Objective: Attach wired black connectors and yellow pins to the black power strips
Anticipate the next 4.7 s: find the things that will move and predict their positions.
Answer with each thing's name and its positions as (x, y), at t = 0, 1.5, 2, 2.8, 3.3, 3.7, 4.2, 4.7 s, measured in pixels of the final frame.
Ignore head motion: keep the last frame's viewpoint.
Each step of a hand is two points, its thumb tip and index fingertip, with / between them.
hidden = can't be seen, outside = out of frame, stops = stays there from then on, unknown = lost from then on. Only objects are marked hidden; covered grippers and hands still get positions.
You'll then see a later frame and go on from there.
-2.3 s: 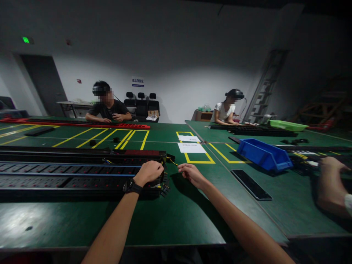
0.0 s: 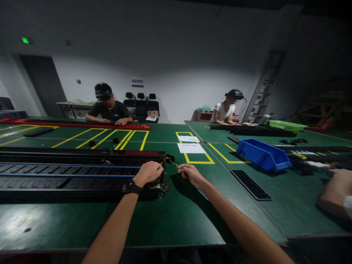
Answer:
black connector with yellow wires: (171, 158) (171, 158) (171, 158) (174, 159) (186, 157) stops
right hand: (179, 171)/(178, 169) (179, 170)/(178, 168) (176, 162)/(177, 160) (175, 158)/(175, 157) (188, 156)/(188, 159) (187, 161)/(186, 160) (185, 160)/(184, 161) (171, 163)/(172, 165)

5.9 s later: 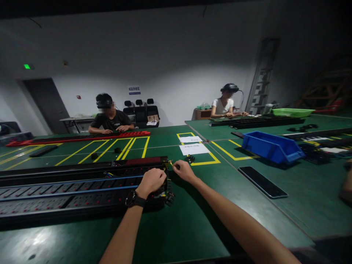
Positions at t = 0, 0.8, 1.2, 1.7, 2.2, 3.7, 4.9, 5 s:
right hand: (175, 166)/(174, 168) (195, 158)/(194, 160) (195, 158)/(193, 160) (195, 158)/(194, 160) (199, 154)/(197, 156) (198, 156)/(196, 160) stops

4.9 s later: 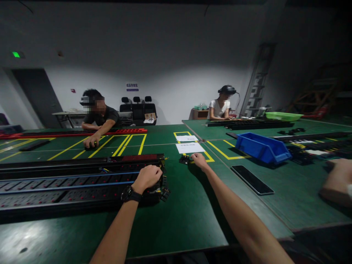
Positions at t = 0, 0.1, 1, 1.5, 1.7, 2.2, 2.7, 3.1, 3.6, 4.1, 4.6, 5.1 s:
right hand: (192, 155)/(189, 158) (192, 155)/(189, 158) (196, 153)/(194, 155) (191, 155)/(189, 158) (191, 156)/(189, 159) (188, 155)/(187, 155) (168, 166)/(164, 163) (182, 159)/(179, 158) (177, 163)/(179, 158) (175, 162)/(175, 160) (165, 163)/(160, 163) (159, 165)/(158, 166)

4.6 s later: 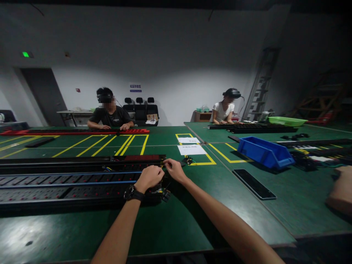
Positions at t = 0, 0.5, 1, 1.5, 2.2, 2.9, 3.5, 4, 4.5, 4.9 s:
flat black rectangular block: hidden hidden hidden (178, 167) (185, 172) stops
black connector with yellow wires: hidden hidden hidden (166, 181) (164, 178) (163, 174) (188, 161) (191, 163) stops
black multi-wire connector cluster: (166, 195) (166, 195) (166, 195) (166, 195) (166, 195) (166, 195) (166, 195) (167, 191) (189, 166) (203, 166)
left hand: (161, 171)/(161, 178) (161, 171)/(161, 178) (161, 171)/(160, 178) (157, 165)/(160, 167) (157, 164)/(160, 168) (157, 166)/(160, 169) stops
right hand: (167, 164)/(163, 163) (161, 166)/(160, 167) (158, 164)/(158, 165) (178, 171)/(174, 168) (189, 165)/(190, 169) (162, 174)/(162, 175) (191, 161)/(191, 164) (172, 185)/(170, 183) (193, 161)/(194, 163) (201, 157)/(203, 160)

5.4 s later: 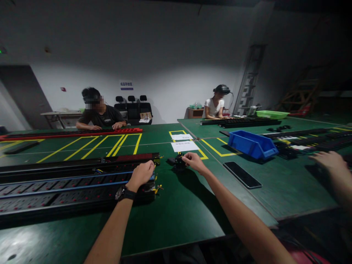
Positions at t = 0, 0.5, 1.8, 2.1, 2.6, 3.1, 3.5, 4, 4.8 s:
black multi-wire connector cluster: (180, 164) (180, 164) (175, 168) (175, 169) (173, 174) (170, 180) (166, 181) (173, 172) (172, 173)
right hand: (182, 158)/(183, 160) (183, 161)/(184, 162) (180, 164)/(177, 164) (179, 165)/(177, 165) (179, 165)/(178, 167) (171, 176)/(172, 177) (168, 181)/(169, 180) (173, 179)/(174, 183) (176, 171)/(177, 168)

